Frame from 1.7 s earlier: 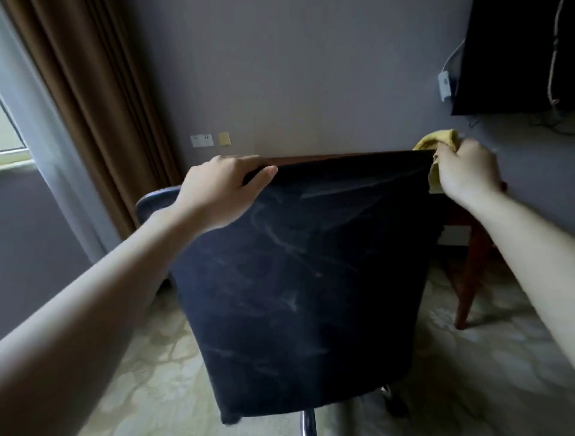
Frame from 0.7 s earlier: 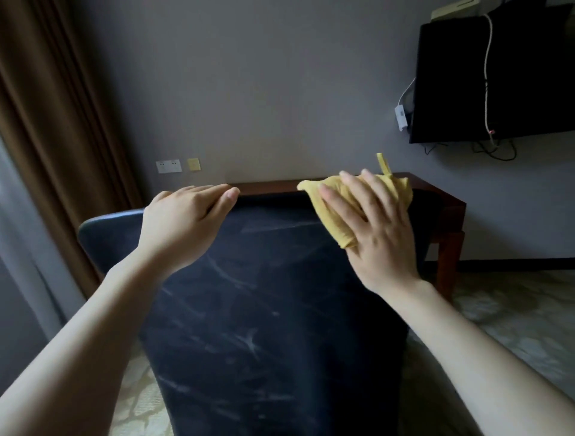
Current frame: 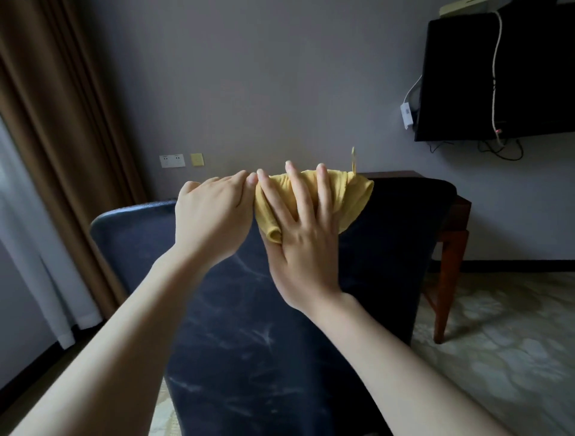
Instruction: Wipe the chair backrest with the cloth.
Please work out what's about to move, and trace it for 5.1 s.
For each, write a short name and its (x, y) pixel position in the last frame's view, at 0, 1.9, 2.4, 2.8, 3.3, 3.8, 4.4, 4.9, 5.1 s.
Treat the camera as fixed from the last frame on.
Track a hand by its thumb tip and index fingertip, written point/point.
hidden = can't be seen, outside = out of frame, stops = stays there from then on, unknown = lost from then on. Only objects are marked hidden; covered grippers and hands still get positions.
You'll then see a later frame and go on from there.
yellow cloth: (313, 198) (385, 162) (390, 185) (385, 183) (378, 181) (210, 213) (403, 170) (234, 200) (177, 214)
black office chair: (274, 306) (285, 297) (290, 294) (295, 290) (287, 304) (302, 303) (284, 305) (292, 311) (283, 305)
left hand: (251, 171)/(245, 193) (192, 173)/(197, 212) unknown
right hand: (269, 217)/(265, 171) (349, 193)/(368, 155) (376, 163)/(373, 166) unknown

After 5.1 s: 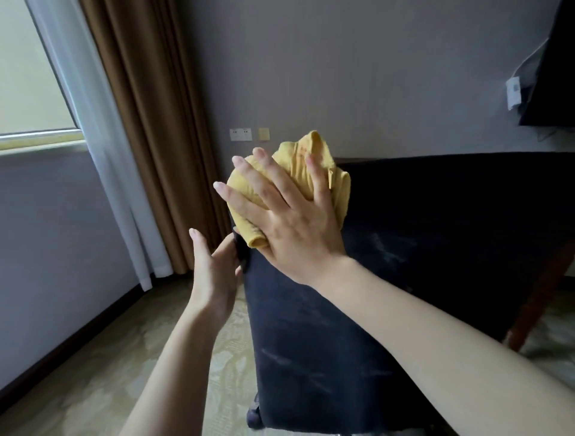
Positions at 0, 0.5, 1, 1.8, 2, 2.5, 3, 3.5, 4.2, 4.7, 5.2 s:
yellow cloth: (289, 180) (319, 235) (290, 186) (285, 281) (337, 275) (361, 186) (340, 296) (422, 217) (355, 291) (451, 237) (325, 248)
black office chair: (382, 288) (376, 295) (384, 283) (390, 287) (398, 282) (392, 284) (404, 267) (394, 279) (388, 274) (373, 280) (377, 270)
left hand: (202, 221)/(261, 221) (230, 221)/(261, 227) (214, 220)/(259, 221) (225, 226)/(232, 211) (244, 215)/(235, 199) (247, 220)/(228, 201) (336, 200)/(320, 139) (362, 196)/(348, 147) (327, 194)/(313, 154) (323, 191)/(307, 153) (279, 182)/(268, 153)
right hand: (245, 213)/(227, 175) (320, 250)/(280, 238) (258, 228)/(228, 188) (279, 306)/(250, 284) (336, 296)/(303, 280) (317, 216)/(295, 182) (347, 315)/(316, 298) (404, 240)/(368, 224) (363, 304)/(335, 300) (453, 247)/(404, 243) (321, 269)/(289, 255)

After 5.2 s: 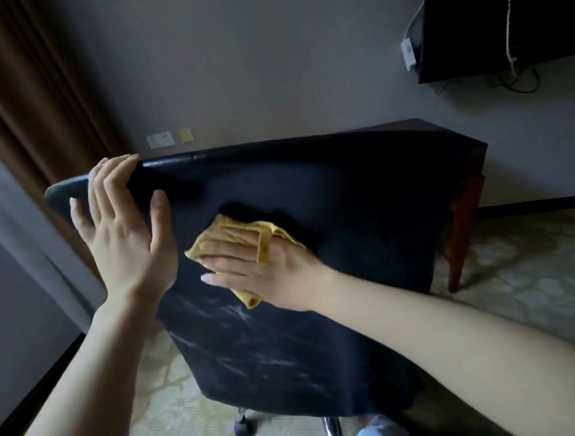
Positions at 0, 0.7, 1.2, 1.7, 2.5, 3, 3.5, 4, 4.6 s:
yellow cloth: (241, 250) (389, 226) (372, 205) (374, 251) (273, 266) (323, 253) (226, 257) (295, 291) (179, 286)
black office chair: (292, 261) (284, 285) (280, 275) (276, 287) (279, 247) (275, 245) (273, 241) (274, 244) (277, 249)
left hand: (151, 193)/(131, 161) (267, 181)/(253, 128) (232, 149)/(259, 134) (210, 202)/(206, 155) (100, 245)/(76, 225) (114, 300)/(116, 292) (125, 294)/(150, 284) (129, 306)/(153, 289) (133, 350)/(167, 318)
right hand: (239, 274)/(202, 268) (386, 237)/(346, 234) (350, 228)/(313, 213) (375, 266)/(330, 256) (272, 288)/(241, 273) (321, 283)/(281, 264) (223, 287)/(195, 269) (303, 293)/(277, 297) (179, 318)/(137, 305)

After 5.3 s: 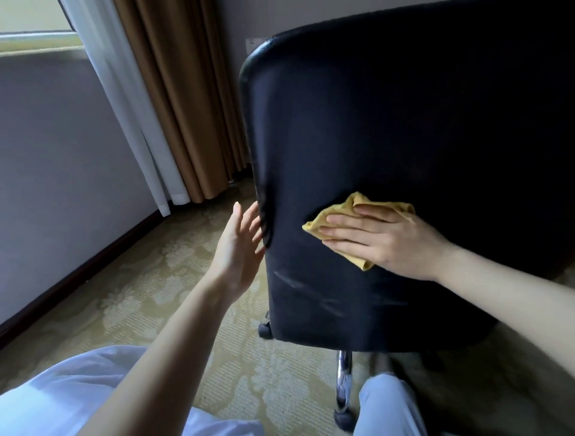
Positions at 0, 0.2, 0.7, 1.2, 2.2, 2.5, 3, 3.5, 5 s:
yellow cloth: (358, 225) (367, 161) (283, 215) (389, 266) (341, 227) (395, 279) (478, 200) (378, 234) (368, 168)
black office chair: (400, 180) (400, 180) (391, 182) (406, 183) (386, 179) (386, 178) (386, 169) (382, 176) (397, 180)
left hand: (243, 200)/(271, 198) (230, 211)/(262, 205) (210, 245)/(235, 240) (279, 213)/(298, 215) (264, 207)/(275, 210) (294, 224)/(311, 234) (303, 216)/(320, 221) (270, 221)/(274, 227) (319, 238)/(329, 236)
right hand: (364, 231)/(331, 231) (360, 167)/(322, 164) (275, 239)/(249, 219) (395, 277)/(363, 266) (348, 249)/(323, 235) (402, 297)/(374, 279) (481, 217)/(429, 199) (379, 262)/(350, 238) (367, 190)/(336, 172)

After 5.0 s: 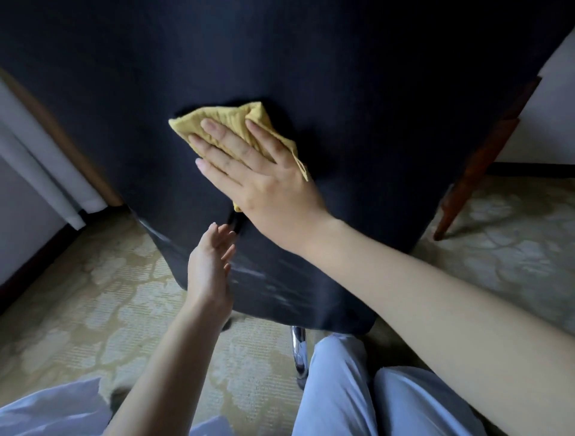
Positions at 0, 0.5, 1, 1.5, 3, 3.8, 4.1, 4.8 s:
yellow cloth: (234, 139) (280, 235) (340, 231) (216, 187) (217, 206) (303, 239) (267, 192) (242, 269)
black office chair: (287, 148) (272, 153) (288, 147) (278, 147) (287, 156) (286, 154) (287, 150) (267, 165)
left hand: (216, 226)/(231, 221) (169, 219)/(168, 218) (80, 175)/(109, 177) (117, 200)/(138, 194) (157, 213)/(165, 242) (147, 207)/(163, 236) (146, 207)/(164, 243) (134, 198)/(156, 225)
right hand: (234, 165)/(203, 149) (292, 270)/(270, 258) (349, 244)/(313, 230) (225, 211)/(187, 199) (213, 218)/(185, 215) (312, 251)/(295, 251) (267, 204)/(240, 204) (260, 292)/(246, 292)

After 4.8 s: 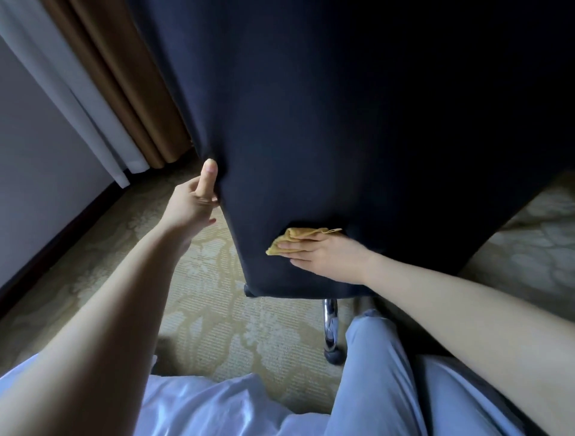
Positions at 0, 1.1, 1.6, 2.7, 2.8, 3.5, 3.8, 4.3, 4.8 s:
yellow cloth: (298, 239) (316, 193) (364, 251) (392, 287) (410, 291) (434, 325) (533, 253) (399, 235) (486, 244)
black office chair: (346, 130) (352, 127) (344, 137) (382, 116) (382, 116) (382, 116) (385, 129) (371, 131) (363, 138)
left hand: (212, 155)/(227, 186) (234, 176)/(215, 197) (207, 162)/(210, 177) (394, 245)/(412, 263) (397, 258)/(415, 259) (419, 281)/(423, 261) (383, 246)/(352, 209) (311, 178)/(279, 173) (314, 174)/(277, 170)
right hand: (316, 265)/(300, 263) (329, 222)/(307, 218) (387, 281)/(367, 271) (390, 294)/(382, 231) (395, 352)/(384, 267) (441, 301)/(420, 299) (539, 245)/(557, 229) (395, 238)/(363, 229) (456, 274)/(440, 268)

